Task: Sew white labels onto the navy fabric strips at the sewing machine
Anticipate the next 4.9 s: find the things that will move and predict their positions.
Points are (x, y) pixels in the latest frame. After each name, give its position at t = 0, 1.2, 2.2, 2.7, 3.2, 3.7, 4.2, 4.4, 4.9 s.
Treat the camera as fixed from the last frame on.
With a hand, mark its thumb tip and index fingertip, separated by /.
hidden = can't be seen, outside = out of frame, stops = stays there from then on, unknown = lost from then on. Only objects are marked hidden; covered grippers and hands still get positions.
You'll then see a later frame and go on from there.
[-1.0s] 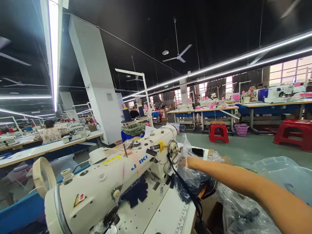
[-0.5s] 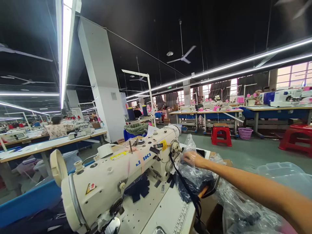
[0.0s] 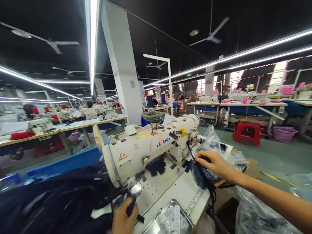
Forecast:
navy garment with straps: hidden (135, 208) (135, 211) (135, 208) (132, 208) (133, 206) (132, 206) (132, 205) (131, 202)
small navy fabric tab: (206, 159) (143, 202) (139, 202) (138, 202) (134, 202) (131, 200) (130, 200) (130, 200) (129, 198)
right hand: (195, 160)/(196, 165) (146, 201)/(142, 202) (140, 198)/(140, 203) (140, 199)/(139, 204) (143, 200)/(134, 204) (143, 197)/(132, 204) (143, 195)/(132, 202) (141, 194)/(131, 201) (139, 194)/(131, 200)

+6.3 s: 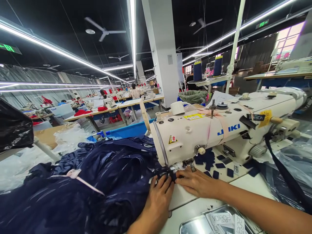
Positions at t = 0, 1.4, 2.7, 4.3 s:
navy garment with straps: (165, 175) (160, 170) (157, 169) (143, 154)
left hand: (166, 199)/(175, 185) (160, 185)/(172, 176) (160, 176)/(166, 169) (145, 160)/(148, 160)
right hand: (184, 184)/(177, 184) (179, 172)/(175, 172) (179, 172)/(177, 172) (181, 166)/(177, 166)

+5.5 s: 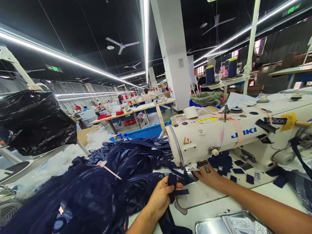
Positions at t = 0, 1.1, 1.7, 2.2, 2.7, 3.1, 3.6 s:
left hand: (178, 187)/(176, 181) (176, 179)/(175, 181) (177, 184)/(175, 184) stops

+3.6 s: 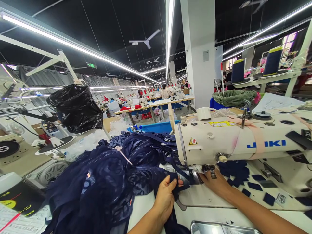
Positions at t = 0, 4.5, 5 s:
navy garment with straps: (173, 179) (179, 172) (179, 172)

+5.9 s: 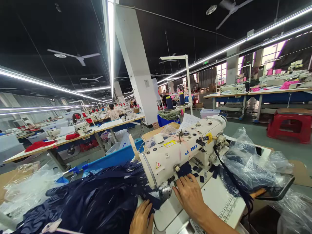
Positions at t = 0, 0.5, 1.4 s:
right hand: (175, 183)/(176, 188) (174, 180)/(174, 194) (179, 189)/(178, 204)

